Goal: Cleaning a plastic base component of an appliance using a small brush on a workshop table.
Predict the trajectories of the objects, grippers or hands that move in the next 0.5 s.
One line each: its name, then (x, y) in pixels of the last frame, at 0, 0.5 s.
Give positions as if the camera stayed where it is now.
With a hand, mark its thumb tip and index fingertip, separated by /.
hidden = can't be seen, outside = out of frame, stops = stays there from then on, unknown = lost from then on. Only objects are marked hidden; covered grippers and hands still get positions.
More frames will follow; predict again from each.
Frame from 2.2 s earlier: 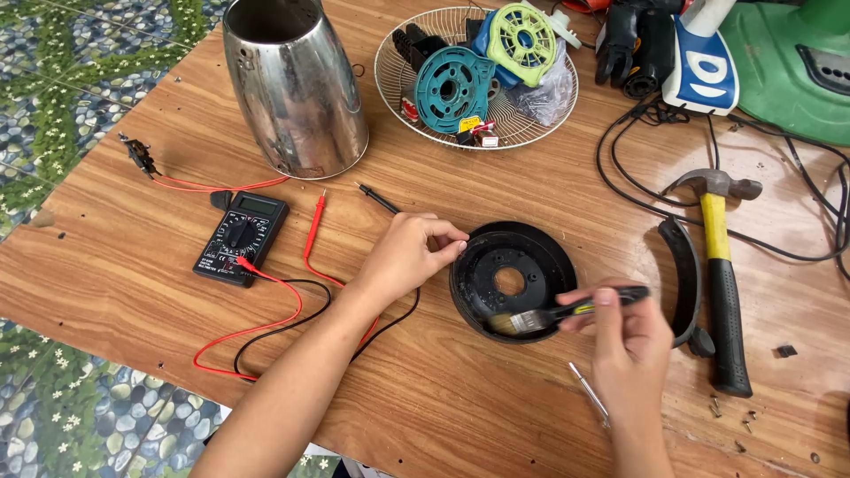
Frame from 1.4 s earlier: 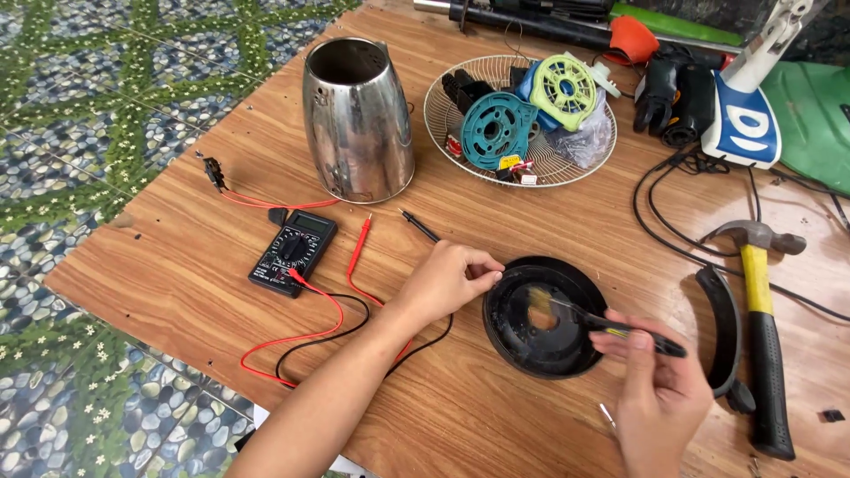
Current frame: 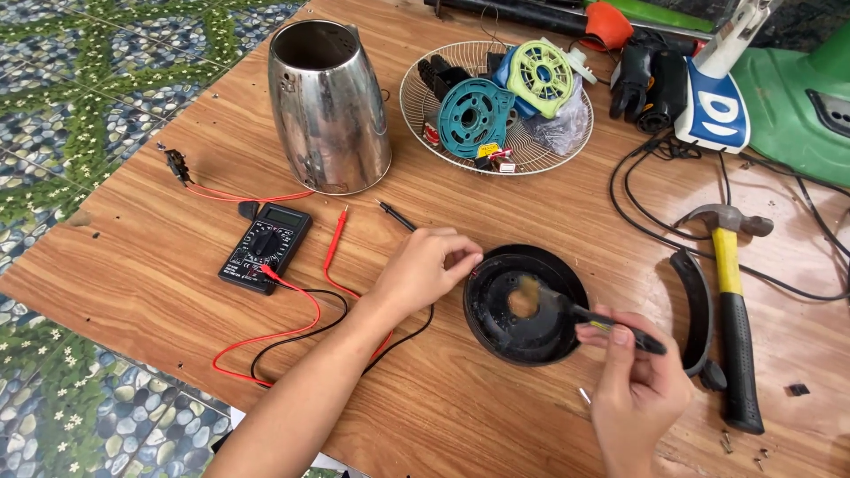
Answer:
left hand: (482, 256)/(482, 256) (366, 200)/(452, 164)

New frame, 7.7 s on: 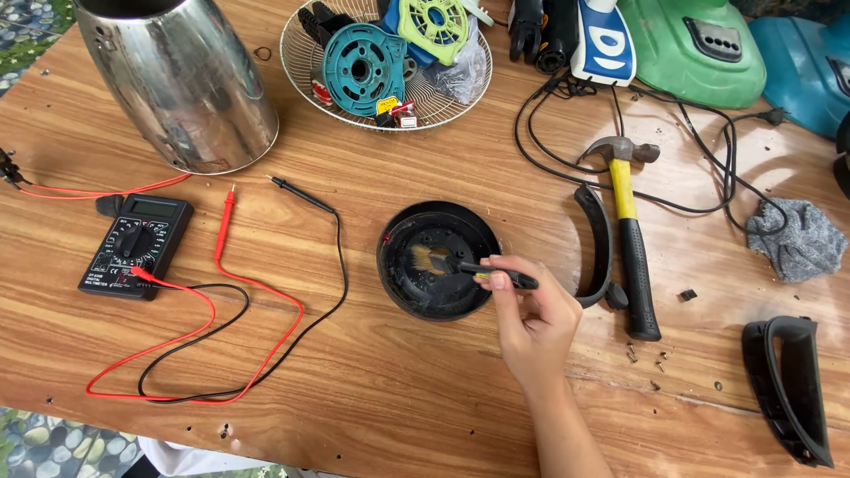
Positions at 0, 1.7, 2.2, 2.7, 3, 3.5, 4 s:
left hand: outside/(306, 456) (373, 331)/(279, 233) unknown

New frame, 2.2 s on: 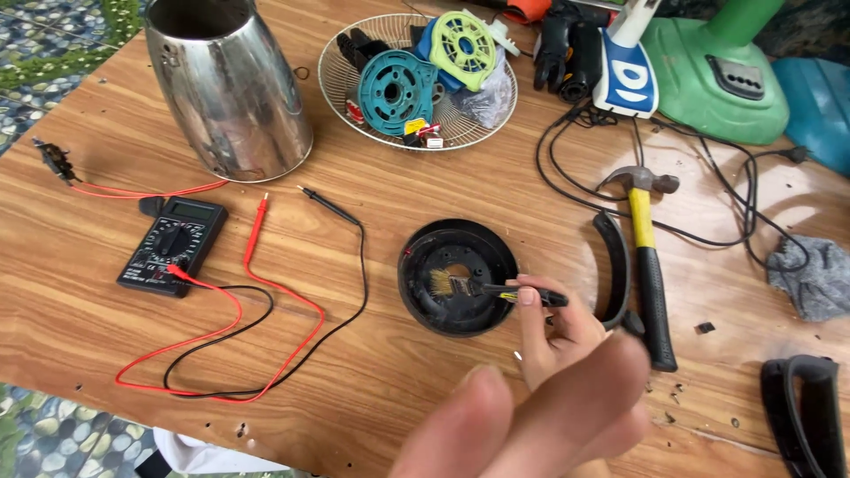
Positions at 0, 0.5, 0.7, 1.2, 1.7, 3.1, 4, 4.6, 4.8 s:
small paintbrush with black and yellow handle: (497, 289) (500, 291) (510, 290) (502, 289) (506, 285) (508, 286) (489, 281) (477, 259) (474, 275)
right hand: (530, 291)/(520, 281) (524, 292)/(519, 281) (532, 288)/(525, 280) (525, 292)/(519, 284) (535, 297)/(530, 283) (535, 289)/(528, 282) (522, 290)/(520, 279) (494, 271)/(490, 262) (498, 277)/(488, 272)

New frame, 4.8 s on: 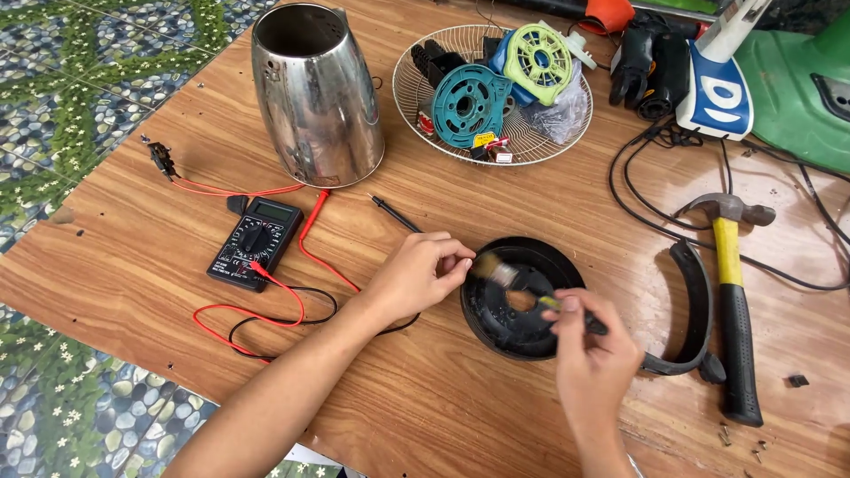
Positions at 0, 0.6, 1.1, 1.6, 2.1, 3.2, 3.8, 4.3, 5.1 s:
small paintbrush with black and yellow handle: (539, 296) (551, 284) (565, 281) (515, 310) (564, 285) (546, 319) (555, 312) (589, 342) (621, 324)
right hand: (566, 301)/(555, 295) (576, 298)/(567, 288) (588, 296)/(581, 286) (530, 324)/(524, 306) (573, 300)/(581, 289) (596, 308)/(562, 312) (598, 310)/(575, 309) (641, 327)/(618, 333) (662, 318)/(638, 322)

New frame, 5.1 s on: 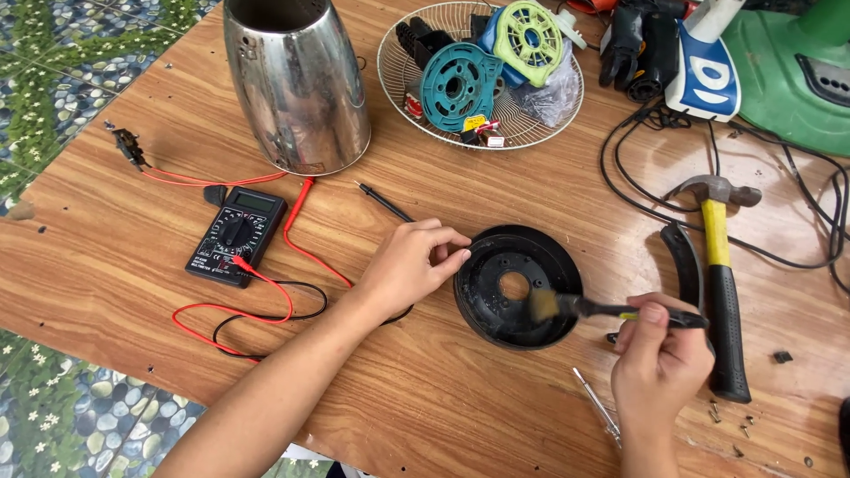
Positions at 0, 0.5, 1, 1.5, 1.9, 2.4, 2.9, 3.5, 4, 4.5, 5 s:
small paintbrush with black and yellow handle: (614, 311) (607, 298) (578, 302) (566, 287) (554, 319) (589, 311) (572, 314) (569, 316) (581, 330) (612, 312) (596, 298)
round black plastic kettle base: (518, 287) (517, 286) (517, 287) (515, 285) (516, 287) (520, 259) (524, 262) (524, 261) (519, 261) stops
left hand: (467, 254)/(471, 247) (467, 254)/(471, 246) (466, 255)/(470, 247) (464, 253)/(468, 246) (472, 262)/(438, 280) (458, 246)/(435, 260) stops
right hand: (654, 304)/(630, 308) (640, 301)/(617, 305) (600, 304)/(592, 297) (586, 306)/(580, 298) (585, 309)/(571, 310) (627, 305)/(612, 313) (598, 308)/(595, 315) (598, 312)/(593, 317) (610, 324)/(613, 328) (627, 316)/(638, 315) (600, 319)/(611, 307)

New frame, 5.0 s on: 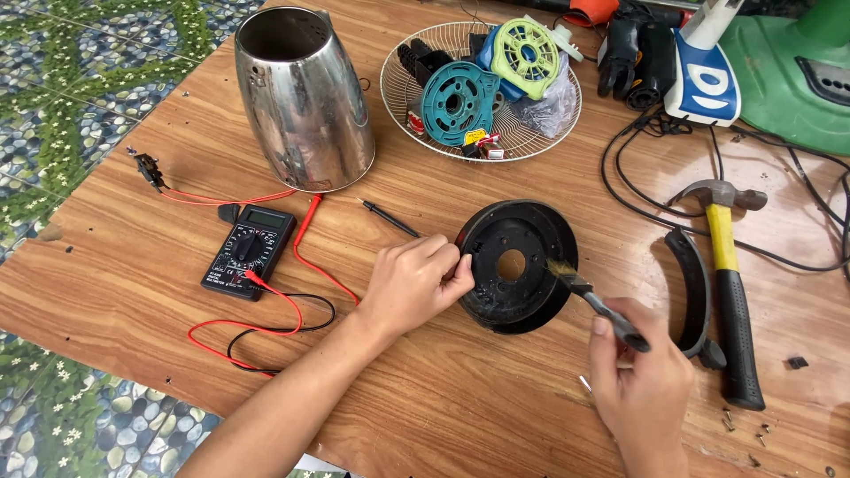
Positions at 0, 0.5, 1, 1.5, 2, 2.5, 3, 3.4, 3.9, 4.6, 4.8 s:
small paintbrush with black and yellow handle: (596, 304) (584, 325) (580, 332) (594, 318) (593, 333) (600, 311) (593, 335) (592, 338) (590, 318) (561, 279) (547, 272)
round black plastic kettle base: (515, 267) (514, 268) (513, 268) (517, 272) (516, 274) (514, 285) (525, 308) (524, 307) (524, 306) (518, 292) (517, 291)
left hand: (464, 254)/(440, 275) (461, 255)/(440, 275) (461, 256)/(441, 276) (464, 259)/(443, 278) (462, 259)/(442, 278) (460, 265)/(441, 283) (469, 282)/(447, 300) (469, 282)/(447, 301) (469, 280)/(451, 301) (459, 276)/(455, 294) (463, 276)/(449, 294)
right hand: (601, 325)/(612, 312) (593, 333)/(589, 333) (599, 337)/(599, 335) (578, 340)/(593, 333) (600, 334)/(602, 337) (603, 326)/(622, 326) (631, 316)/(617, 324) (619, 326)/(608, 327) (601, 301)/(608, 300) (553, 292)/(570, 284) (543, 278)/(556, 272)

